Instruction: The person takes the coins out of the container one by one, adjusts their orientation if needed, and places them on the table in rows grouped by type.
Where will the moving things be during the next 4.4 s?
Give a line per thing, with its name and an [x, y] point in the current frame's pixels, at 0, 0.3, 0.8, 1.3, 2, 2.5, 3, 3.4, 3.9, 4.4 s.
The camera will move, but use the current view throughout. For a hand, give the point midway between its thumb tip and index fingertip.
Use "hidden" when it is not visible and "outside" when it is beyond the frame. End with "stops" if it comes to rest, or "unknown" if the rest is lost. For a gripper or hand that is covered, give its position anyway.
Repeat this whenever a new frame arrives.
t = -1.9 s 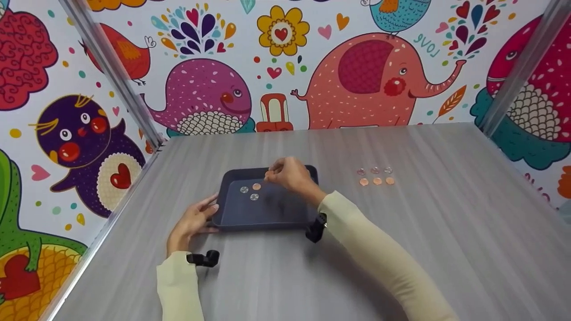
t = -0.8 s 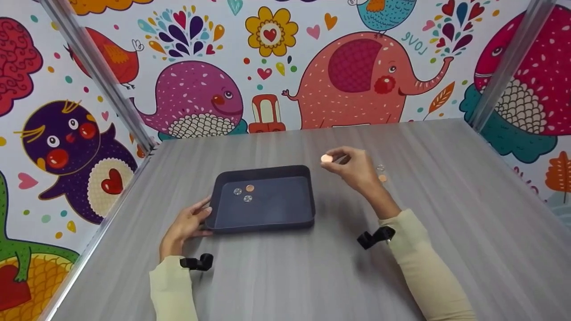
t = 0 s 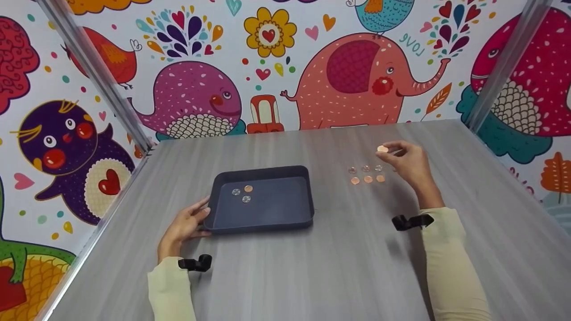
copper coin: [382, 149] [391, 157] [391, 174] [392, 178] stops
right hand: [380, 154] [390, 161] [391, 177] [393, 180] [392, 180] [391, 176] [365, 163] [334, 166] [294, 174] [265, 184]

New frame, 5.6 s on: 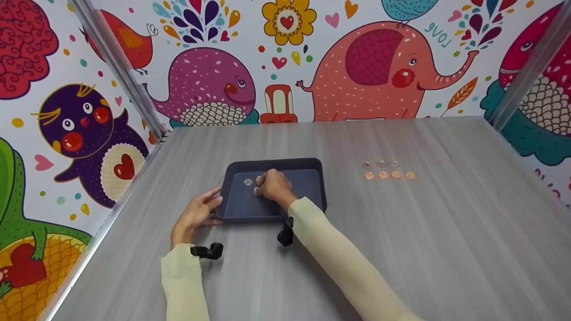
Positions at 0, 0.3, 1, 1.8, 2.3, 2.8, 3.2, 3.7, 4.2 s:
silver coin: [257, 191] [257, 192] [257, 193] [259, 195] [274, 178] [306, 161] [342, 156] [389, 149] [408, 161]
right hand: [256, 194] [259, 196] [256, 197] [257, 198] [272, 183] [304, 167] [341, 162] [386, 156] [407, 165]

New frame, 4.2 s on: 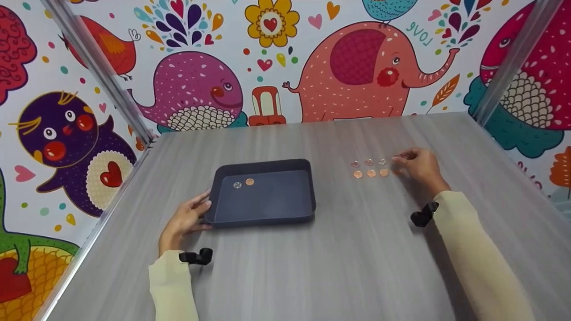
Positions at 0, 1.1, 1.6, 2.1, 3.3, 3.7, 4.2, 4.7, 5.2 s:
right hand: [395, 162] [390, 164] [364, 146] [324, 141] [253, 177] [248, 184] [249, 186] [248, 189] [247, 193]

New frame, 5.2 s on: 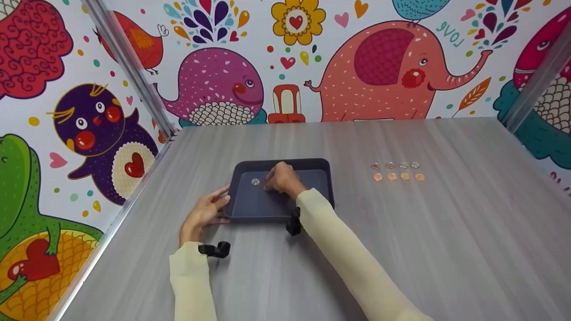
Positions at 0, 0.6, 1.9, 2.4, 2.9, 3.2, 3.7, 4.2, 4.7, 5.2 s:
copper coin: [267, 186] [275, 170] [355, 149] [404, 152] [430, 164] [435, 174] stops
right hand: [265, 189] [271, 176] [352, 155] [399, 157] [426, 167] [431, 176] [429, 181] [429, 180] [422, 172] [381, 155]

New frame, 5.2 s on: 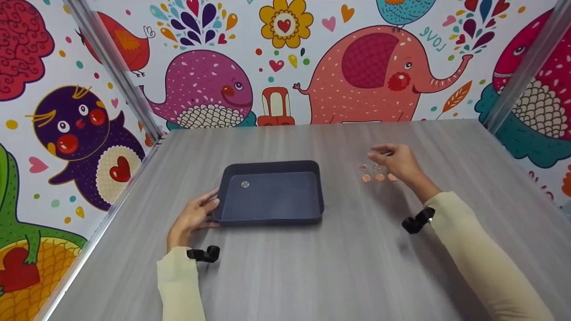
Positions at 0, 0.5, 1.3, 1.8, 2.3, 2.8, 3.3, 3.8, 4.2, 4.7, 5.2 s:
silver coin: [245, 184] [245, 184] [245, 184] [245, 184] [245, 184] [244, 185] [244, 188] [243, 190] [243, 192] [242, 194] [243, 196]
right hand: [369, 156] [331, 155] [275, 164] [251, 180] [244, 186] [245, 188] [244, 191] [242, 191] [242, 195] [242, 195] [240, 200]

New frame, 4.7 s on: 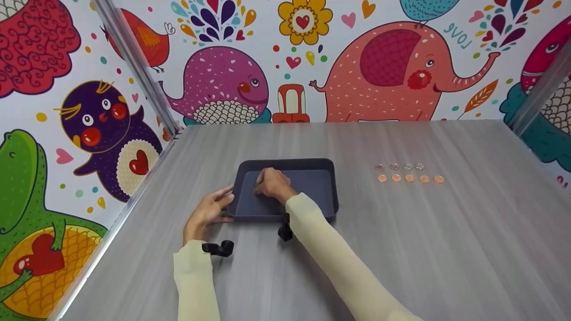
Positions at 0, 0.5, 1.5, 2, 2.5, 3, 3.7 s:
silver coin: [256, 191] [257, 192] [283, 164] [321, 154] [370, 153] [415, 157] [430, 167]
right hand: [256, 192] [254, 196] [279, 171] [317, 160] [367, 159] [412, 160] [428, 170]

